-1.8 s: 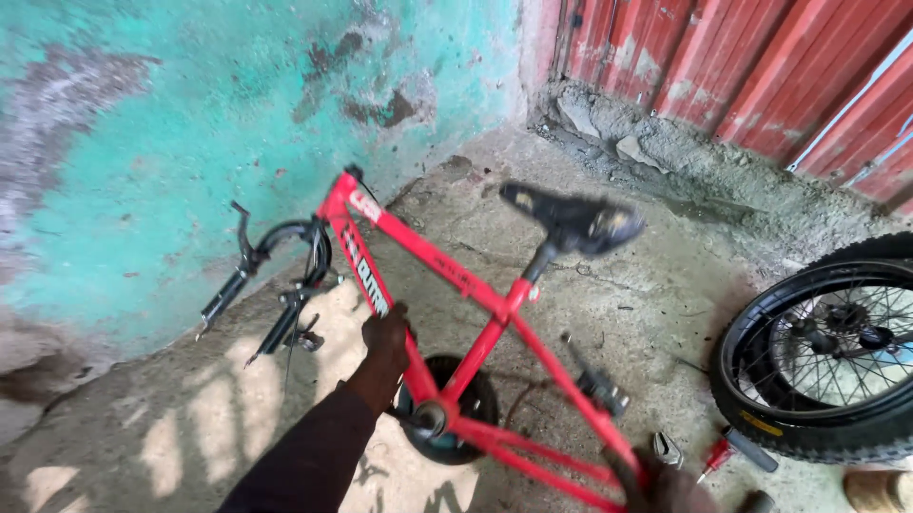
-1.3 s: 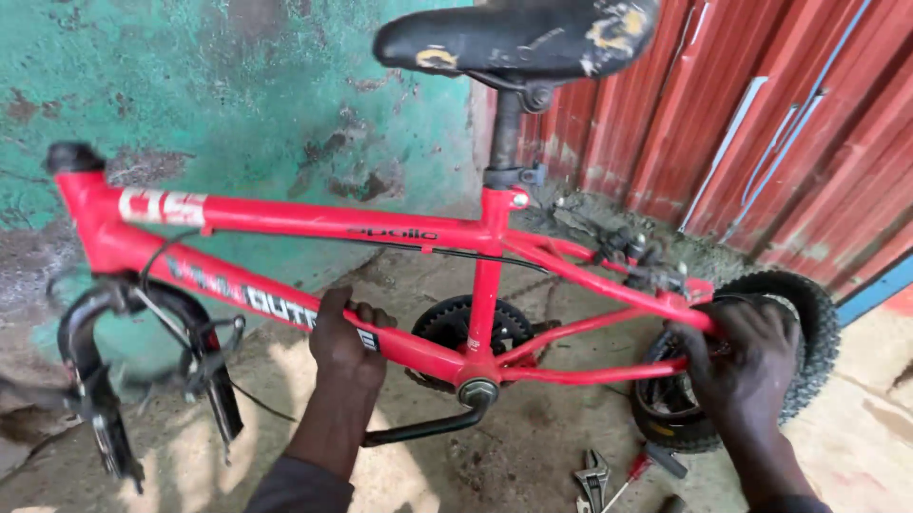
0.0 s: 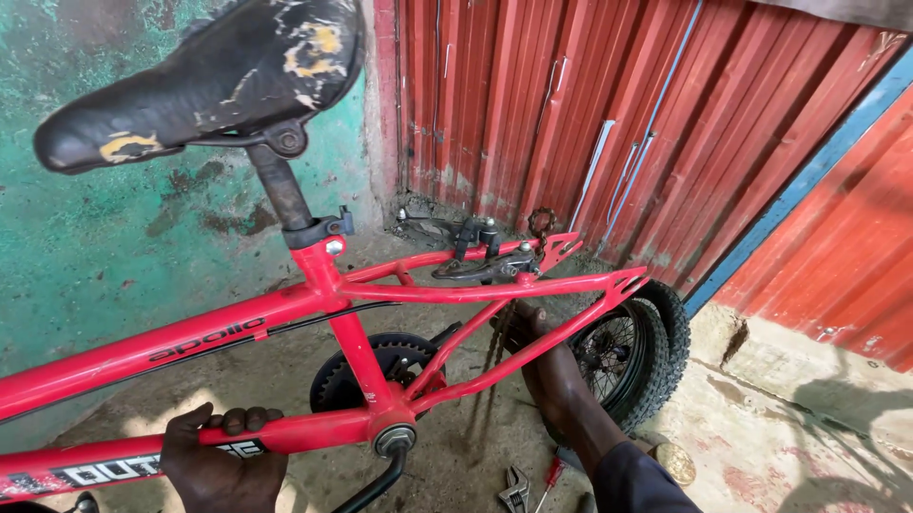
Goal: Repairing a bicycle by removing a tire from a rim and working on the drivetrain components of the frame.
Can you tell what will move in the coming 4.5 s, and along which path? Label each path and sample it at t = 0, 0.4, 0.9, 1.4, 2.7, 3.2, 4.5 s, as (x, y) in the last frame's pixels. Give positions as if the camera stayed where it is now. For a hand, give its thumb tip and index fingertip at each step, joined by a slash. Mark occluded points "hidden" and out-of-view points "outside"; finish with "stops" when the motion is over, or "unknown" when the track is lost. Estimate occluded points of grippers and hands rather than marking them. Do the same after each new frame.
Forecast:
red bicycle frame: (359, 356) (358, 362) (356, 365) (354, 366) (332, 359) (331, 354) (360, 359)
rusty bicycle chain: (499, 331) (498, 347) (488, 331) (488, 329) (474, 337) (475, 322) (470, 324)
left hand: (202, 413)/(208, 427) (204, 425)/(204, 444) (201, 431)/(203, 447) (200, 431)/(200, 450) (193, 437)/(192, 439) (199, 433)/(200, 440) (203, 429)/(207, 442)
right hand: (550, 317)/(537, 311) (516, 323)/(509, 317) (502, 323)/(483, 321) (490, 339)/(485, 329) (488, 354)/(475, 323) (485, 346)/(474, 323) (458, 383)/(458, 371)

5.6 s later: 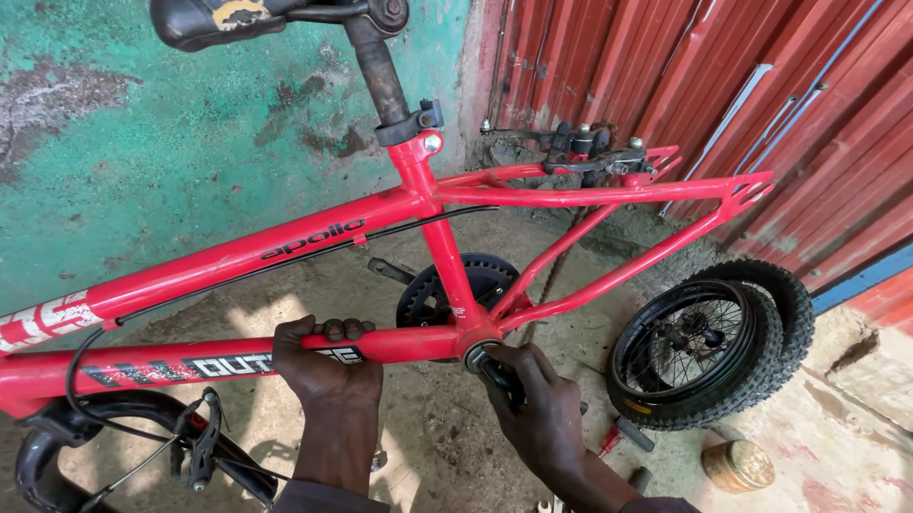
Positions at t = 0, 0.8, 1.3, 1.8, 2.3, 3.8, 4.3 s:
red bicycle frame: (454, 282) (453, 306) (421, 410) (434, 422) (444, 387) (441, 396) (437, 392)
rusty bicycle chain: (558, 271) (539, 295) (510, 442) outside outside outside outside
left hand: (304, 323)/(306, 328) (317, 300)/(319, 312) (360, 298)/(374, 316) (383, 317)/(401, 330) (428, 318)/(415, 322) (386, 377)/(411, 404) (379, 376)/(403, 406)
right hand: (488, 381)/(496, 357) (475, 405)/(478, 381) (487, 422)/(487, 436) (483, 427)/(491, 456) (493, 397)/(496, 426) (501, 415)/(498, 439) (492, 412)/(496, 445)

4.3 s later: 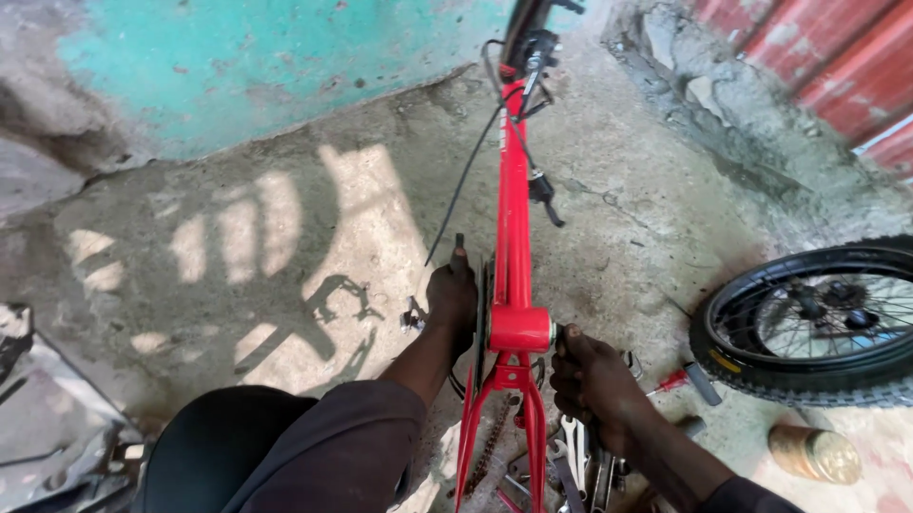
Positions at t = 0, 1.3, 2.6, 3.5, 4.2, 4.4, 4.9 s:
red bicycle frame: (515, 285) (529, 276) (626, 247) (649, 237) (632, 227) (628, 230) (625, 234)
rusty bicycle chain: (489, 445) (499, 457) (493, 366) hidden hidden hidden hidden
red-handled screwdriver: (663, 386) (663, 386) (715, 358) (795, 315) (698, 263) stops
left hand: (457, 251)/(474, 288) (472, 260)/(460, 248) (608, 207)/(585, 208) (660, 180)/(655, 178) (657, 154)/(641, 172) stops
right hand: (573, 326)/(568, 361) (566, 359)/(569, 317) (717, 370)/(724, 370) (798, 323)/(808, 317) (700, 275)/(694, 262) stops

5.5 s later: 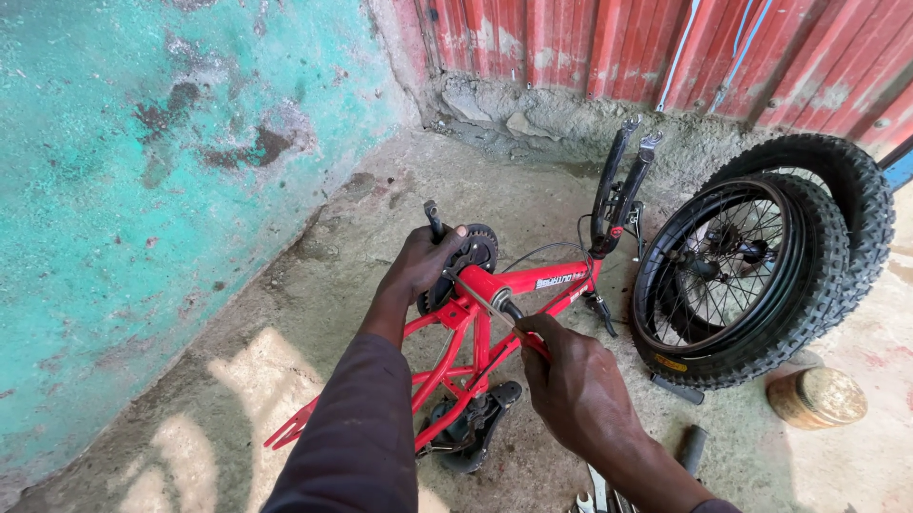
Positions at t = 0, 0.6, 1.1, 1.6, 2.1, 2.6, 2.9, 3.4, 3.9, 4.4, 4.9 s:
red-handled screwdriver: (522, 336) (520, 337) (507, 340) (530, 336) (524, 335) (503, 339) (524, 337) (513, 326) (518, 342) (535, 350) (528, 356)
left hand: (461, 231)/(456, 253) (462, 230)/(457, 253) (461, 229)/(457, 250) (445, 223)/(454, 237) (444, 227)/(444, 235) (443, 229)/(452, 250) (443, 229)/(454, 242) (444, 231)/(456, 241) (436, 236)/(443, 242) (441, 235)/(446, 250) (442, 235)/(454, 249)
right hand: (527, 348)/(523, 336) (524, 354)/(519, 337) (510, 346)/(513, 332) (540, 354)/(545, 344) (537, 336)/(528, 348) (510, 358)/(518, 349) (539, 326)/(519, 338) (529, 361)/(525, 314) (531, 359)/(515, 340) (552, 370)/(545, 361) (555, 355)/(527, 357)

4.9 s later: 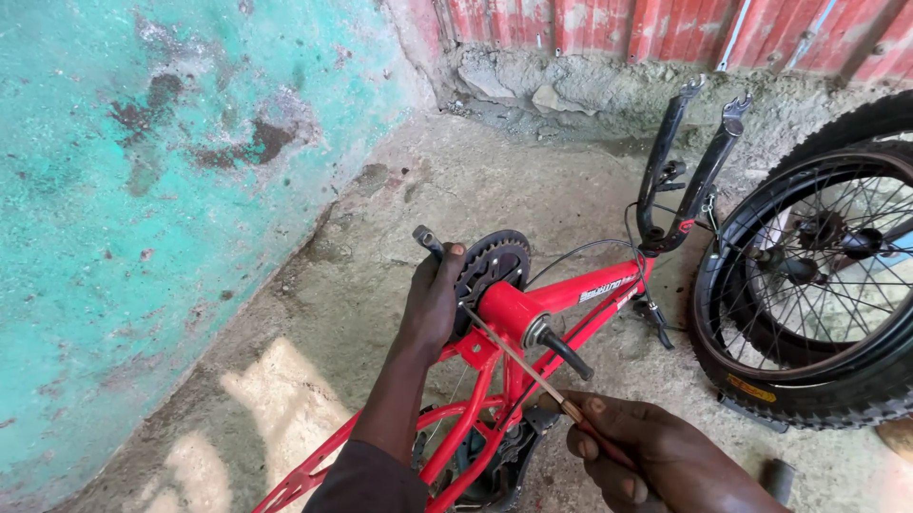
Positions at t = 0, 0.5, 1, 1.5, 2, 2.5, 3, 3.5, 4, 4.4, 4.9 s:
red-handled screwdriver: (568, 408) (565, 423) (571, 412) (584, 398) (580, 389) (576, 395) (538, 398) (566, 400) (557, 411) (554, 415) (614, 347)
left hand: (455, 250)/(472, 265) (455, 253)/(467, 263) (465, 271)/(477, 262) (466, 265)/(477, 262) (449, 255)/(457, 261) (445, 257)/(455, 258) (427, 275)/(450, 268) (435, 273)/(456, 259) (436, 267)/(464, 264) (426, 256)/(461, 252) (457, 276)/(468, 261)
right hand: (604, 408)/(566, 409) (581, 407)/(564, 409) (594, 452)/(569, 407) (632, 463)/(591, 401) (620, 452)/(590, 400) (613, 451)/(584, 402) (574, 460)/(547, 401) (597, 415)/(575, 410) (593, 412)/(563, 451) (585, 425)/(561, 446) (638, 385)/(629, 356)

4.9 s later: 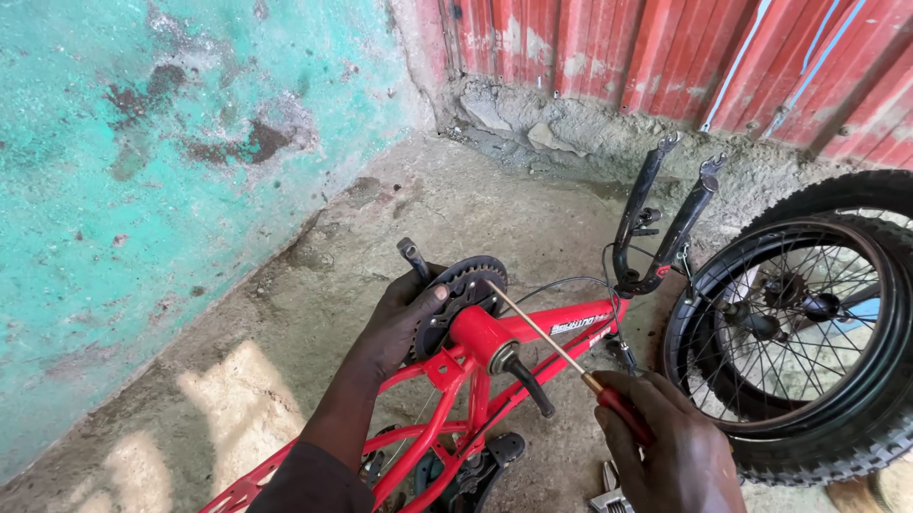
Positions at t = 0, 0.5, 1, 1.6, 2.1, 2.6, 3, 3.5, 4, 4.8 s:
red-handled screwdriver: (586, 378) (578, 380) (575, 382) (575, 381) (576, 370) (584, 375) (569, 394) (615, 381) (603, 389) (601, 387)
left hand: (441, 293)/(453, 280) (441, 291)/(453, 281) (440, 290)/(451, 280) (439, 288)/(450, 278) (439, 289)/(450, 279) (443, 294)/(452, 283) (452, 295)/(457, 282) (403, 266)/(459, 282) (427, 279)/(464, 286) (431, 279)/(465, 284)
right hand: (606, 417)/(599, 387) (596, 417)/(589, 391) (591, 418)/(586, 392) (590, 419)/(584, 387) (596, 405)/(590, 368) (603, 398)/(597, 377) (582, 418)/(571, 393) (634, 406)/(630, 392) (617, 414)/(609, 392) (611, 412)/(605, 391)

